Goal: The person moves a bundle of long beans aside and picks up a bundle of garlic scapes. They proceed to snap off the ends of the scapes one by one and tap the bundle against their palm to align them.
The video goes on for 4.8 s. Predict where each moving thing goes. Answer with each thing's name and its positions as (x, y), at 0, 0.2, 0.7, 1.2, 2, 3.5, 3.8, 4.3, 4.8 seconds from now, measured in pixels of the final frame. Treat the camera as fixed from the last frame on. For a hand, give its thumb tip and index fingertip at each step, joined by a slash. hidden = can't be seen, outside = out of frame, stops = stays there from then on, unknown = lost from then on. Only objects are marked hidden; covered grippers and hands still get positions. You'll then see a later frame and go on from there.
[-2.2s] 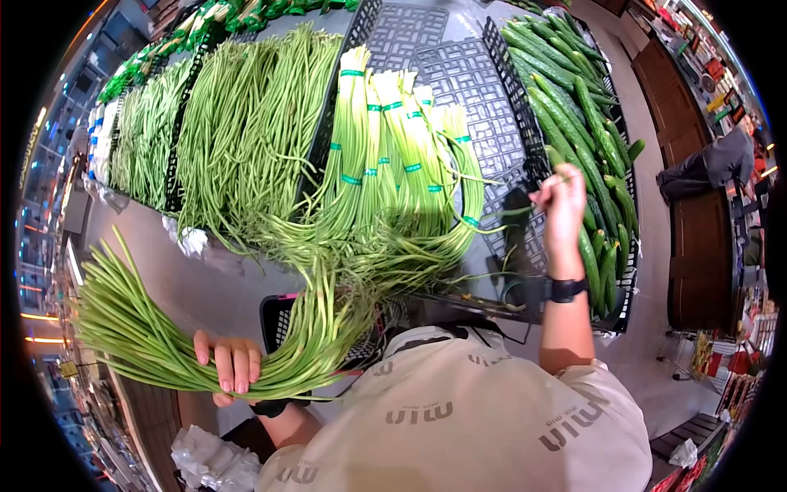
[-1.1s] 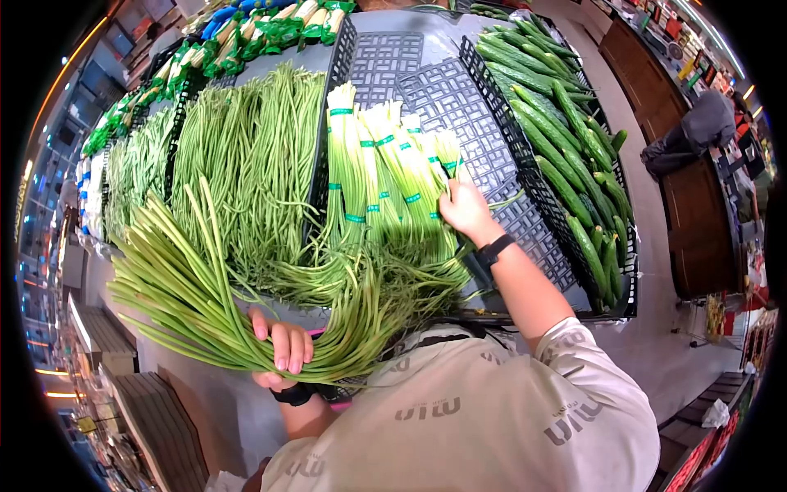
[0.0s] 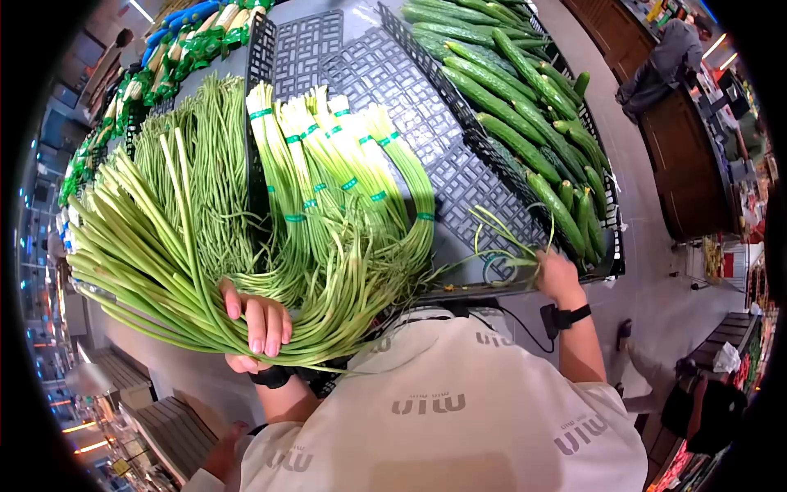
large loose bunch of garlic scapes: (221, 314) (281, 335) (468, 210) (435, 151) (429, 149) (407, 128) stops
small bundle of garlic scapes: hidden hidden hidden hidden hidden (428, 139) (405, 153) (434, 258) (464, 259)
few stray scape stalks: (510, 248) (521, 264) hidden hidden hidden hidden hidden hidden hidden
left hand: (257, 364)/(230, 303) (302, 379)/(273, 320) (417, 193)/(421, 139) (419, 145)/(428, 124) (424, 164)/(388, 139) (308, 254)/(318, 244) (387, 262)/(363, 193) (442, 307)/(443, 279) (492, 272)/(479, 264)
right hand: (542, 268)/(536, 251) (559, 271)/(554, 254) (577, 189)/(551, 172) (460, 226)/(463, 150) (434, 161)/(438, 138) (408, 114)/(406, 113) (359, 154)/(376, 157) (401, 268)/(398, 244) (462, 172)/(407, 140)

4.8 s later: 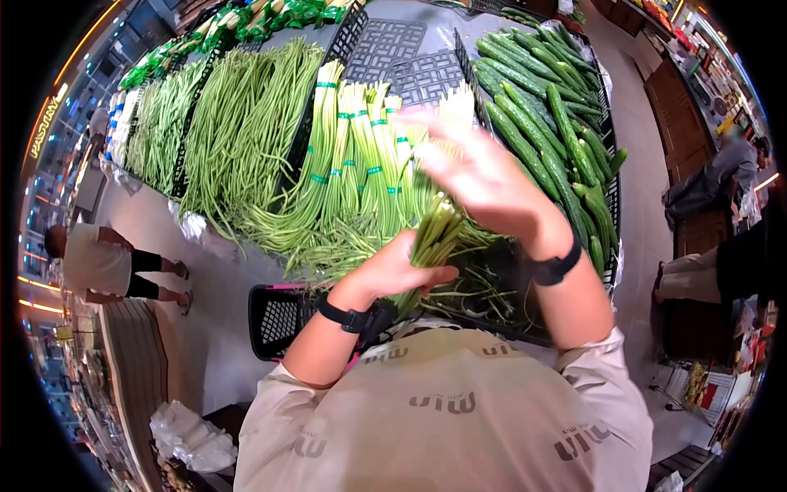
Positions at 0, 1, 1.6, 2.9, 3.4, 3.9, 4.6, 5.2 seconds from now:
large loose bunch of garlic scapes: (457, 113) (457, 113) (457, 113) (457, 113) (457, 113) (432, 150) (440, 156) (440, 156)
small bundle of garlic scapes: (430, 250) (427, 262) hidden (374, 218) (238, 227) (178, 265) (230, 168) (384, 136)
left hand: (450, 272)/(441, 260) (442, 295)/(440, 275) (475, 285)/(486, 256) (384, 182)/(366, 180) (181, 198)/(196, 209) (124, 262)/(138, 270) (205, 152)/(214, 164) (399, 115)/(415, 112)
right hand: (424, 150)/(403, 125) (436, 215)/(438, 215) (400, 227)/(424, 234) (383, 254)/(389, 232) (360, 252)/(353, 216) (440, 141)/(466, 126) (443, 124)/(444, 126) (404, 103)/(405, 106)

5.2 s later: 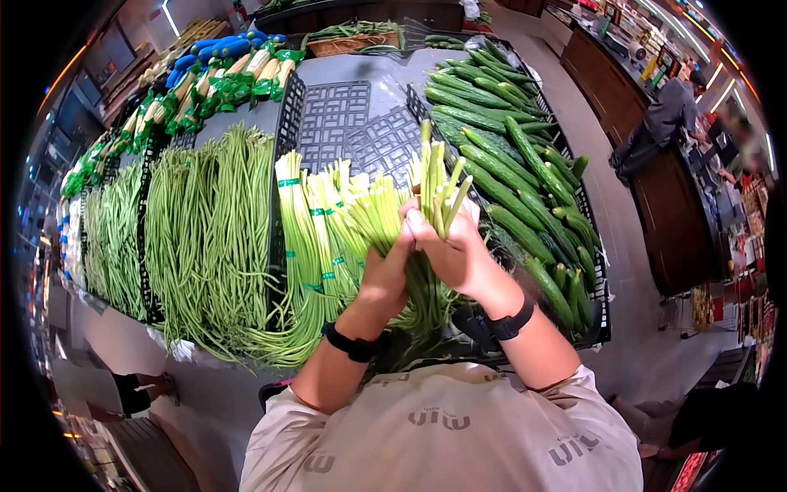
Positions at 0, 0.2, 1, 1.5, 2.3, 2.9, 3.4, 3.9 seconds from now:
small bundle of garlic scapes: (393, 246) (411, 250) (425, 291) (447, 301) (491, 323) (498, 305) (499, 295) hidden
left hand: (408, 223)/(415, 209) (415, 247)/(415, 224) (455, 315)/(453, 302) (475, 322)/(468, 300) (514, 333)/(519, 300) (525, 317)/(520, 284) (523, 300)/(521, 264) (525, 298)/(528, 272)
right hand: (417, 214)/(413, 213) (414, 231)/(403, 222) (390, 249)/(383, 243) (488, 232)/(447, 196) (557, 339)/(524, 303) (563, 290)/(534, 277) (546, 253)/(532, 195) (525, 277)/(511, 243)

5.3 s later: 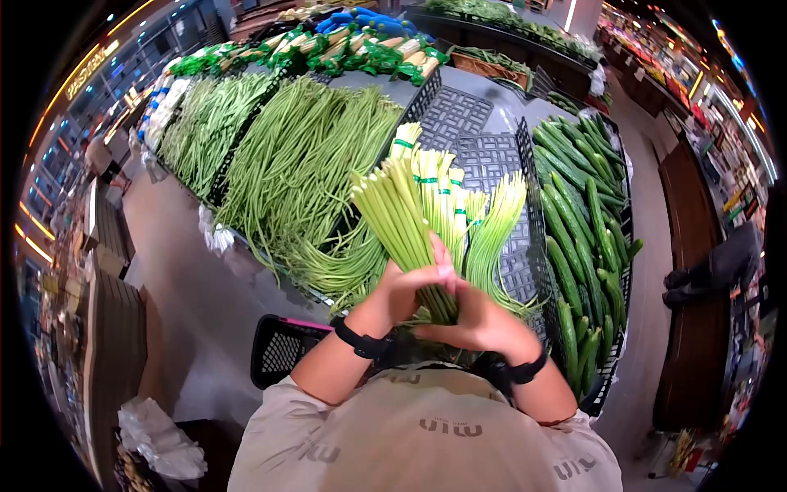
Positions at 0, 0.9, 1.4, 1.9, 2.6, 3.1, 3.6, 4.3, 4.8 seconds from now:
small bundle of garlic scapes: (412, 246) (481, 254) (488, 277) (531, 294) (590, 306) (577, 304) (573, 283) stops
left hand: (451, 269)/(440, 258) (504, 278)/(500, 272) (504, 299)/(512, 287) (523, 327)/(542, 310) (581, 331)/(597, 321) (569, 304)/(595, 313) (575, 292)/(586, 295) (568, 296)/(583, 296) (577, 309)/(579, 309)
right hand: (434, 318)/(430, 281) (514, 227)/(520, 219) (508, 264)/(498, 262) (545, 298)/(548, 272) (602, 308)/(599, 289) (597, 297)/(591, 268) (584, 275)/(579, 257) (588, 278)/(584, 254) (582, 279)/(574, 272)

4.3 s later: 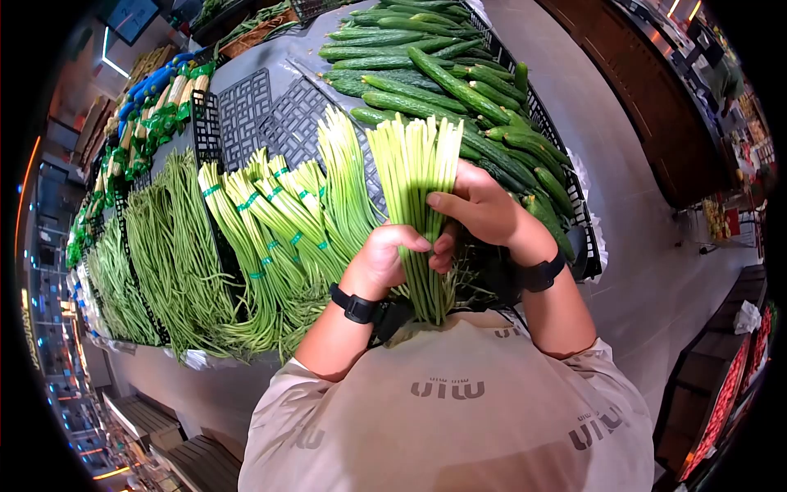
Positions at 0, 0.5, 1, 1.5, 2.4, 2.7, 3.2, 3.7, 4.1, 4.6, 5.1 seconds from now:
small bundle of garlic scapes: (421, 215) (429, 216) (426, 220) (439, 217) (441, 215) (445, 219) (447, 215) (450, 221) (461, 242) (461, 259) (465, 256)
left hand: (420, 239)/(451, 215) (448, 241)/(457, 232) (423, 232)/(464, 227) (439, 226)/(470, 225) (435, 222)/(472, 226) (429, 221)/(472, 224) (464, 240)/(474, 228) (472, 268)/(478, 253) (489, 281)/(481, 261) (483, 284)/(491, 272) (496, 281)/(489, 263)
right hand: (434, 195)/(414, 166) (423, 207)/(417, 196) (438, 195)/(420, 191) (437, 185)/(433, 169) (434, 185)/(432, 167) (442, 182)/(440, 161) (459, 181)/(430, 164) (433, 197)/(427, 158) (451, 194)/(431, 178) (476, 227)/(447, 149) (528, 173)/(467, 100)

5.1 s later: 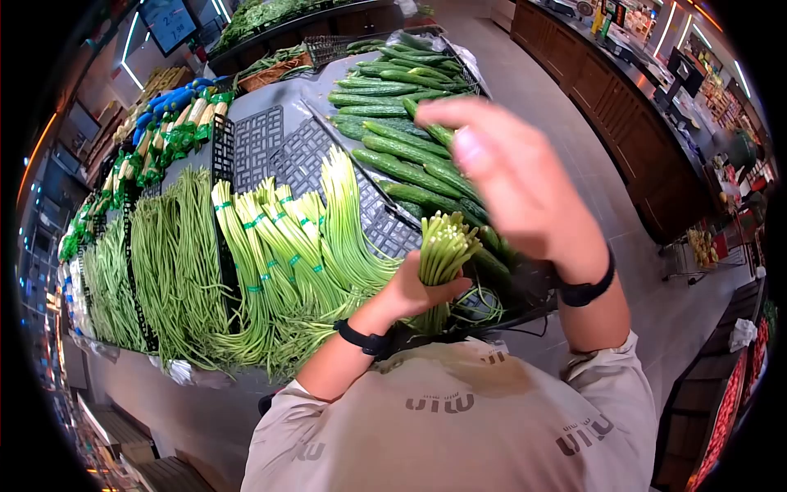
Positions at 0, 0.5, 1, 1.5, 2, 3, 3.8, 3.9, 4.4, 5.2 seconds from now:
small bundle of garlic scapes: (440, 264) (442, 287) (453, 281) (437, 277) (455, 272) hidden (453, 305) (450, 302) (435, 300) (448, 272)
left hand: (467, 285)/(461, 271) (470, 297)/(475, 271) (473, 294)/(474, 267) (456, 298)/(466, 267) (454, 295)/(466, 271) (461, 314)/(476, 288) (457, 322)/(470, 301) (453, 318)/(467, 296) (431, 308)/(439, 297) (459, 296)/(466, 273)
right hand: (454, 156)/(427, 125) (418, 234)/(447, 242) (423, 230)/(453, 247) (413, 243)/(410, 254) (425, 184)/(399, 180) (417, 259)/(463, 266) (398, 270)/(448, 278) (396, 273)/(444, 275) (390, 269)/(446, 277) (438, 216)/(396, 176)

